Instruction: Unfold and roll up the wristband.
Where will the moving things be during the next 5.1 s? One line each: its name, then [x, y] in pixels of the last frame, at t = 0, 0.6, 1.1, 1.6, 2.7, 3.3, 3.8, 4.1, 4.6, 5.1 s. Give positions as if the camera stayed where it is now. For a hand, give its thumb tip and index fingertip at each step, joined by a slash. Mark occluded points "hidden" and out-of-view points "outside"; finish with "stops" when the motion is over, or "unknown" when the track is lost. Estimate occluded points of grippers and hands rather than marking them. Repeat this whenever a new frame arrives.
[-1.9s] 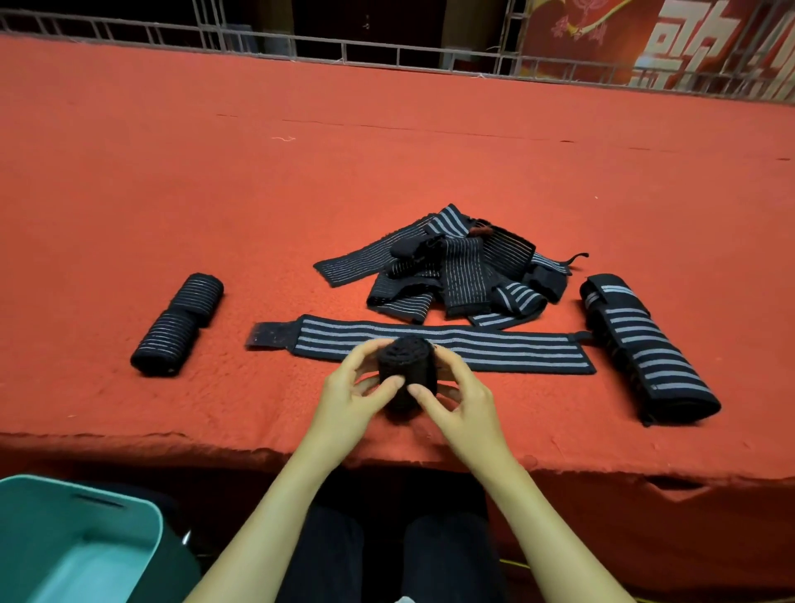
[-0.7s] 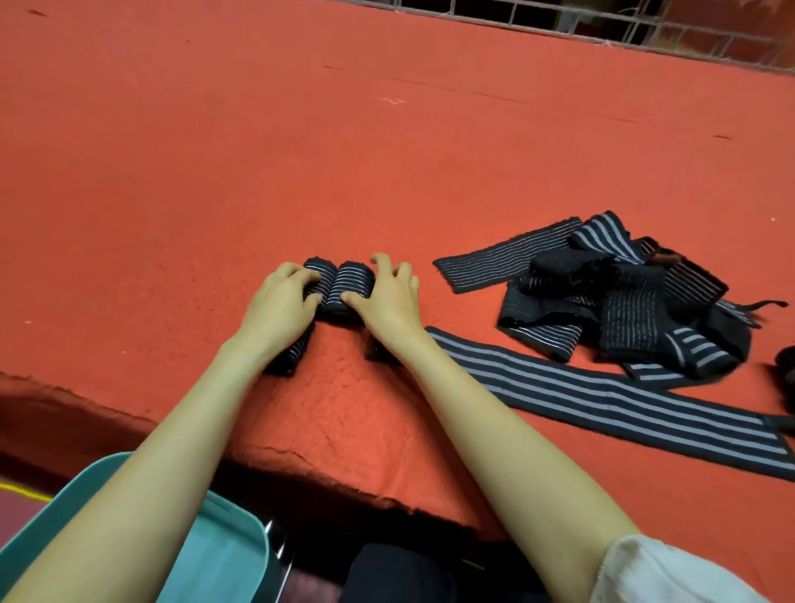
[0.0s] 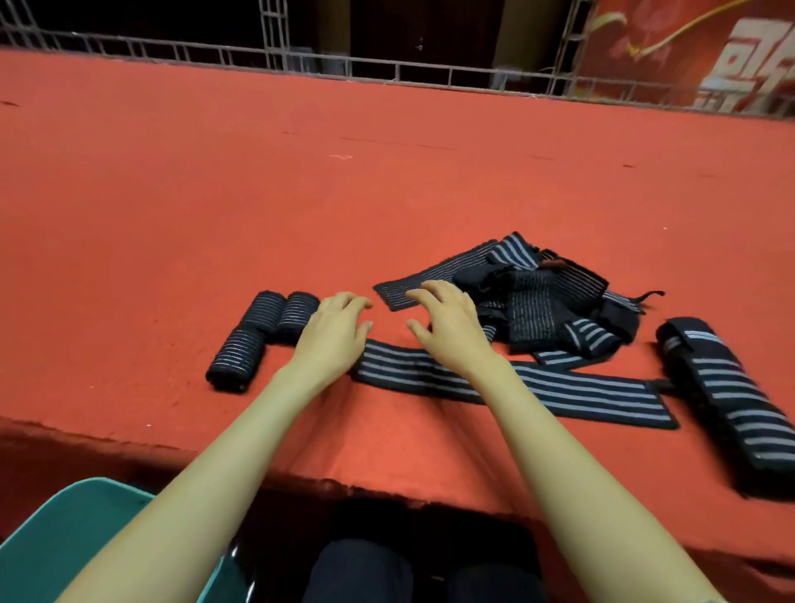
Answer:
black pinstriped wristband: [533, 311] [533, 311] [514, 304] [511, 305] [512, 329] [523, 337] [505, 334] [513, 328] [501, 334] [517, 334]
left hand: [369, 321]/[369, 301] [503, 289]/[497, 259] [476, 275]/[479, 279] [452, 283]/[456, 290] [455, 277]/[461, 272] [544, 316]/[540, 290] [502, 317]/[509, 309] [502, 323]/[514, 317] [466, 313]/[464, 309] [451, 319]/[440, 314]
right hand: [409, 320]/[410, 291] [549, 308]/[557, 272] [539, 296]/[539, 294] [594, 282]/[589, 276] [608, 308]/[599, 298] [548, 331]/[538, 321] [522, 301]/[551, 291] [527, 294]/[534, 291] [536, 298]/[536, 285] [536, 320]/[540, 318]

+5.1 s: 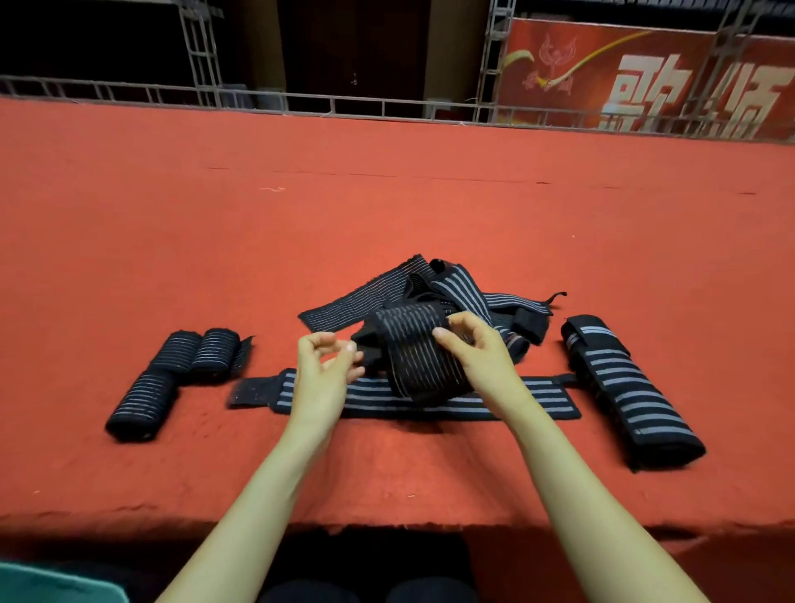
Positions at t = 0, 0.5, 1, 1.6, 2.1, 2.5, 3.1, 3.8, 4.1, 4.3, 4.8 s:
black pinstriped wristband: [416, 348] [425, 372] [406, 372] [410, 426] [402, 457] [409, 457] [402, 460] stops
black pinstriped wristband with velcro patch: hidden hidden hidden hidden hidden hidden [395, 319] [363, 298] [361, 305] [353, 316] [365, 388]
left hand: [353, 341]/[342, 337] [410, 385]/[410, 361] [343, 355]/[351, 346] [285, 409]/[282, 402] [262, 459]/[268, 429] [392, 455]/[383, 433] [386, 328]/[382, 309] [332, 292]/[343, 285] [331, 284]/[342, 278] [327, 298]/[337, 293] [353, 397]/[358, 379]
right hand: [434, 333]/[436, 331] [432, 323]/[440, 327] [475, 354]/[482, 313] [550, 418]/[556, 387] [537, 486]/[519, 439] [441, 464]/[438, 444] [416, 324]/[425, 302] [415, 319]/[421, 312] [420, 305]/[424, 287] [421, 299]/[421, 292] [386, 371]/[375, 359]

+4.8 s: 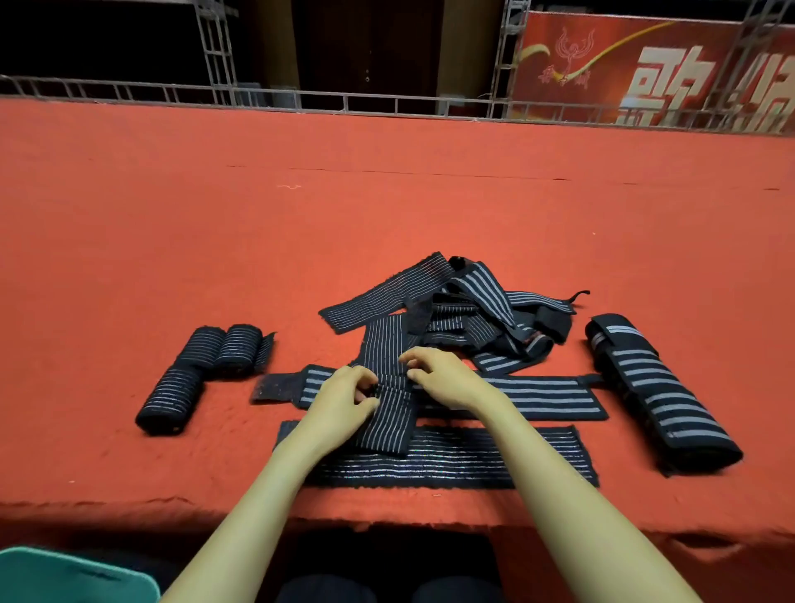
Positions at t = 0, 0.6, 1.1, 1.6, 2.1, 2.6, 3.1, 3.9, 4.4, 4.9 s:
black pinstriped wristband with velcro patch: [388, 385] [389, 389] [391, 393] [387, 334] [407, 388] [421, 428] [424, 455] [421, 453] [416, 453] [431, 455]
left hand: [376, 395]/[381, 377] [396, 394]/[394, 385] [386, 395]/[385, 388] [308, 328]/[304, 328] [282, 385]/[282, 372] [275, 423]/[270, 405] [280, 456]/[273, 443] [280, 445]/[273, 444] [276, 444]/[268, 446] [287, 447]/[276, 442]
right hand: [408, 369]/[397, 357] [417, 375]/[401, 363] [422, 390]/[402, 373] [474, 322]/[469, 314] [528, 391]/[525, 377] [571, 408]/[583, 394] [569, 434]/[580, 419] [396, 469]/[398, 436] [390, 472]/[394, 428] [363, 464]/[361, 431]

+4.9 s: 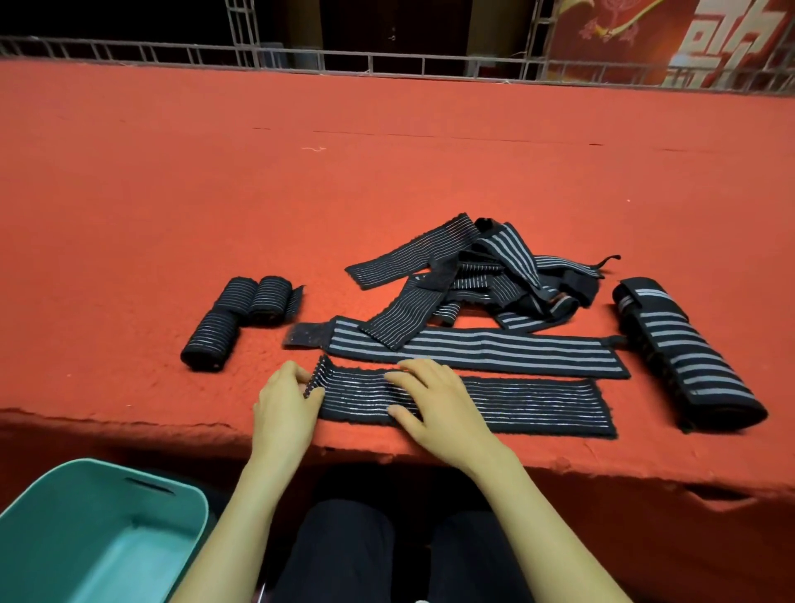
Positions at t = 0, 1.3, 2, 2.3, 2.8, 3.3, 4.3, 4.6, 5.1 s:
black pinstriped wristband with velcro patch: [453, 400] [485, 404] [481, 403] [489, 404] [457, 401] [423, 399] [426, 402] [437, 403] [444, 400]
left hand: [318, 386]/[309, 381] [362, 383]/[363, 379] [372, 391]/[361, 381] [387, 395]/[383, 381] [403, 403]/[393, 378] [370, 396]/[358, 368] [382, 395]/[366, 380] [415, 402]/[409, 386] [428, 403]/[411, 375]
right hand: [389, 403]/[387, 376] [408, 422]/[410, 393] [417, 422]/[420, 393] [420, 422]/[424, 394] [449, 425]/[455, 398] [423, 423]/[412, 381] [436, 424]/[437, 400] [438, 426]/[437, 399] [461, 429]/[462, 398]

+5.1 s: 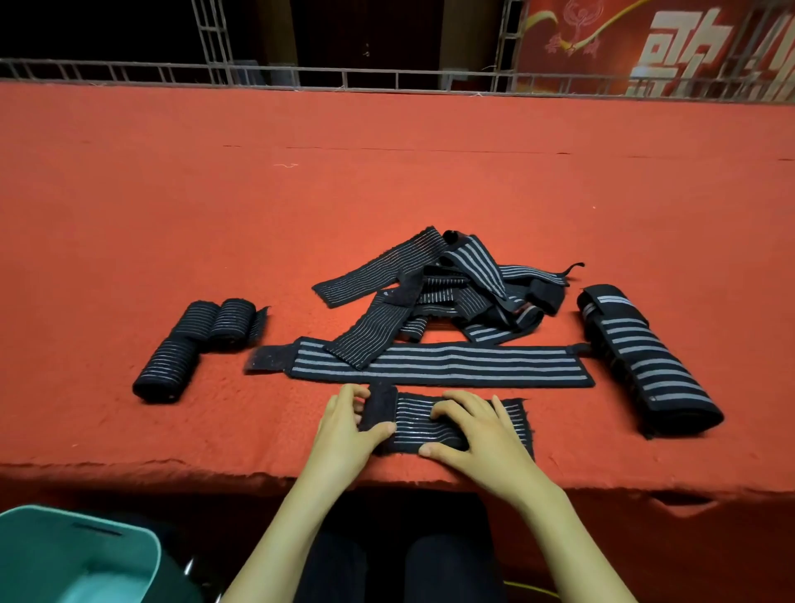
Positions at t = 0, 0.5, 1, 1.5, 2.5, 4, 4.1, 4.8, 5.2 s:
black pinstriped wristband with velcro patch: [407, 420] [382, 420] [384, 422] [379, 420] [420, 418] [423, 393] [421, 395] [418, 396] [349, 380]
left hand: [391, 424]/[374, 396] [350, 412]/[330, 397] [375, 416]/[365, 411] [359, 417]/[344, 395] [410, 414]/[408, 393] [415, 403]/[413, 352] [416, 406]/[418, 361] [405, 410]/[405, 364] [358, 405]/[341, 356]
right hand: [423, 450]/[427, 416] [399, 447]/[402, 413] [403, 450]/[408, 415] [410, 449]/[417, 414] [438, 449]/[447, 415] [429, 401]/[445, 349] [426, 405]/[439, 350] [423, 413]/[429, 358] [357, 380]/[373, 355]

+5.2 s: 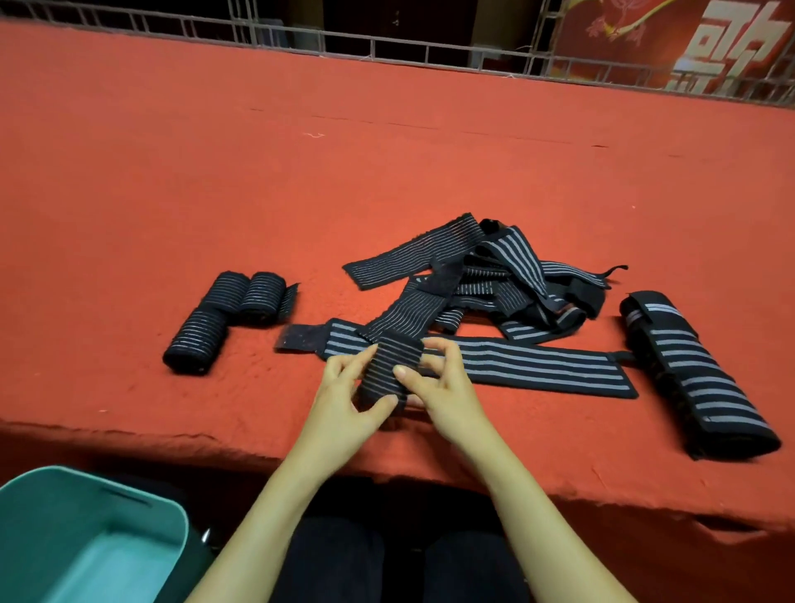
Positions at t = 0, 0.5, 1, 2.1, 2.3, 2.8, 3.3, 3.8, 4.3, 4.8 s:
black pinstriped wristband with velcro patch: [390, 369] [254, 339] [237, 335] [240, 340] stops
black pinstriped wristband with velcro patch: [410, 311] [410, 311] [410, 311] [410, 311] [410, 311] [487, 259] [456, 306] [411, 363] [411, 376] [465, 402]
left hand: [403, 398]/[383, 344] [254, 369]/[231, 346] [237, 360]/[222, 346] [472, 282]/[466, 257] [477, 259]/[467, 236] [458, 244]/[460, 255] [467, 318]/[462, 326] [443, 385]/[439, 389] [383, 341]/[364, 314] [386, 387]/[379, 380]
right hand: [398, 371]/[415, 345] [247, 336]/[277, 325] [253, 340]/[247, 319] [513, 297]/[526, 269] [507, 276]/[515, 251] [557, 264]/[551, 254] [481, 325]/[473, 288] [460, 390]/[444, 383] [452, 402]/[462, 361] [550, 386]/[552, 341]

